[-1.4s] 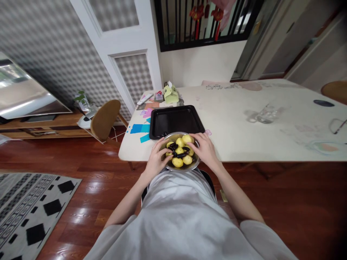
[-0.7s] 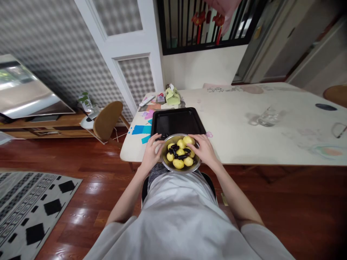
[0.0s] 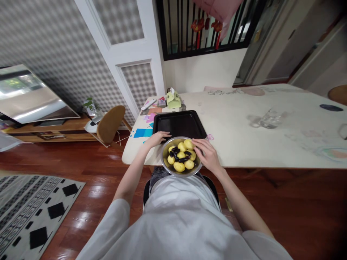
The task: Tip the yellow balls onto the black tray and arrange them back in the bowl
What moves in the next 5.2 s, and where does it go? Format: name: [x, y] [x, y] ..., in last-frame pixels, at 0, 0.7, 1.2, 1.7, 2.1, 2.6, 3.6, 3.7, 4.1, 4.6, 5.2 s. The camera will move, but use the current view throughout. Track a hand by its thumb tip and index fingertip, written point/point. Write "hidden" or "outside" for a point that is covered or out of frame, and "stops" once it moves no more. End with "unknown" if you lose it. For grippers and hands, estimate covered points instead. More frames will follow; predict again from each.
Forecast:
left hand: [166, 139]/[172, 137] [168, 136]/[172, 134] [183, 149]/[187, 149] [180, 148]/[184, 148] [161, 137]/[167, 136] [160, 140]/[163, 140] [178, 150]/[181, 150] [180, 151]/[183, 151] [183, 153]/[184, 152] [184, 154]/[184, 149] [162, 140]/[167, 139]

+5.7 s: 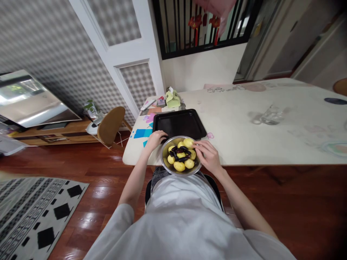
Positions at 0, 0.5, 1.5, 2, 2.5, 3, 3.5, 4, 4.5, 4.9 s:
left hand: [166, 138]/[168, 137] [178, 152]/[180, 149] [169, 147]/[172, 147] [178, 156]/[180, 149] [183, 165]/[184, 149] [187, 166]/[185, 148] [191, 163]/[186, 149] [190, 162]/[187, 150] [187, 161]/[188, 152] [186, 159]/[187, 152]
right hand: [197, 149]/[190, 148] [196, 150]/[190, 148] [199, 149]/[192, 146] [198, 149]/[192, 148] [195, 152]/[189, 150] [188, 159]/[184, 153] [189, 157]/[182, 154] [188, 157]/[183, 152] [187, 158]/[182, 154] [188, 155]/[185, 153]

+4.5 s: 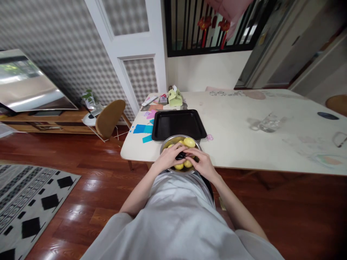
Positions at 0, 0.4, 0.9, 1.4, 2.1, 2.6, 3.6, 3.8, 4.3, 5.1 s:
yellow ball: [189, 142] [189, 142] [189, 142] [189, 142] [189, 142] [189, 142] [189, 142] [189, 144] [183, 147] [184, 146]
handful of dark oblong grapes: [181, 155] [181, 153] [182, 154] [177, 148] [160, 129] [164, 132] hidden hidden hidden hidden
left hand: [186, 160]/[187, 151] [185, 158]/[187, 151] [187, 159]/[187, 152] [184, 151]/[180, 146] [167, 124]/[164, 125] [168, 134]/[167, 131] [173, 134]/[175, 131] [174, 134]/[175, 135] [174, 132]/[176, 128] [172, 132]/[173, 131]
right hand: [187, 156]/[182, 152] [188, 154]/[185, 151] [190, 154]/[186, 153] [191, 153]/[187, 152] [169, 165]/[166, 160] [174, 142]/[168, 140] [181, 136]/[179, 133] [186, 146]/[184, 138] [182, 150]/[179, 140] [196, 149]/[194, 149]

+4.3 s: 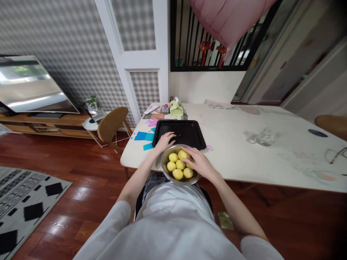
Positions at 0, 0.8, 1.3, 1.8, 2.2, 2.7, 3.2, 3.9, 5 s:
steel bowl: [181, 164] [182, 163] [189, 140] [192, 128] [191, 125] [188, 124] [188, 123] [191, 115] [182, 166]
yellow ball: [184, 155] [184, 155] [192, 133] [192, 122] [168, 128] stops
yellow ball: [188, 173] [188, 173] [196, 148] [198, 133] [197, 131] hidden hidden [185, 143] [185, 143]
yellow ball: [178, 174] [178, 174] [187, 149] [191, 137] [190, 134] [191, 132] [189, 132] [177, 142] [177, 142]
yellow ball: [190, 164] [190, 164] [199, 140] [199, 126] [197, 124] hidden hidden [188, 138] [188, 138]
yellow ball: [171, 166] [171, 166] [181, 143] [186, 132] [185, 130] [186, 129] [185, 129] [173, 135] [173, 135]
yellow ball: [173, 157] [173, 157] [182, 135] [185, 126] [185, 124] [185, 123] [183, 123] [176, 130] [176, 130]
yellow ball: [181, 165] [181, 165] [189, 141] [192, 129] [191, 127] [190, 124] [189, 124] [181, 135] [181, 135]
yellow ball: hidden hidden hidden hidden [192, 119] [189, 118] [187, 118] [181, 127] [181, 127]
left hand: [174, 140]/[176, 136] [173, 140]/[174, 140] [171, 143]/[173, 140] [171, 143]/[174, 141] [172, 143]/[174, 141] [172, 143]/[174, 141] [172, 143]/[174, 141] [172, 143]/[173, 141] [159, 138]/[163, 137]
right hand: [183, 158]/[180, 148] [196, 158]/[194, 158] [205, 135]/[204, 134] [204, 122]/[204, 119] [202, 120]/[203, 116] [198, 117]/[195, 114] [196, 117]/[194, 112] [203, 112]/[200, 105] [187, 150]/[188, 148]

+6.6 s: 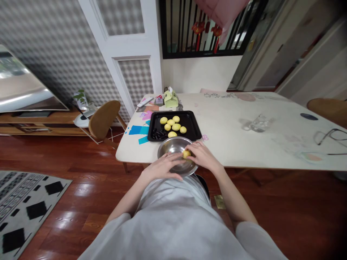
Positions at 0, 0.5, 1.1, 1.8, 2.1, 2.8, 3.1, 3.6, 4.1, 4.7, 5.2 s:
yellow ball: [172, 134] [172, 134] [172, 134] [171, 133] [167, 132] [177, 149] [177, 148] stops
left hand: [183, 182]/[188, 163] [185, 177]/[188, 161] [167, 139]/[176, 137] [171, 135]/[174, 129] [168, 135]/[171, 126] [175, 151]/[181, 147] [174, 151]/[180, 146] [175, 151]/[179, 143] [175, 151]/[177, 144] [175, 149]/[178, 146] [172, 148]/[175, 145]
right hand: [187, 156]/[185, 153] [189, 156]/[184, 155] [191, 153]/[186, 154] [188, 156]/[184, 150] [187, 157]/[184, 149] [189, 157]/[182, 148] [190, 156]/[182, 148] [189, 157]/[182, 148] [188, 157]/[181, 148] [190, 138]/[185, 132] [182, 131]/[179, 126]

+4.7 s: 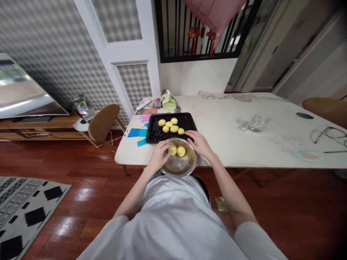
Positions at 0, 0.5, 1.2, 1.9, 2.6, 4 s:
yellow ball: [181, 131] [181, 132] [171, 158] [169, 161] [168, 159] hidden
left hand: [173, 150]/[176, 148] [170, 149]/[173, 146] [165, 146]/[169, 144] [164, 146]/[168, 144] [161, 134]/[165, 131] [183, 157]/[189, 145]
right hand: [188, 139]/[183, 134] [180, 133]/[177, 128] [174, 161]/[166, 158] [172, 163]/[162, 161] [192, 149]/[187, 149] [182, 157]/[184, 147]

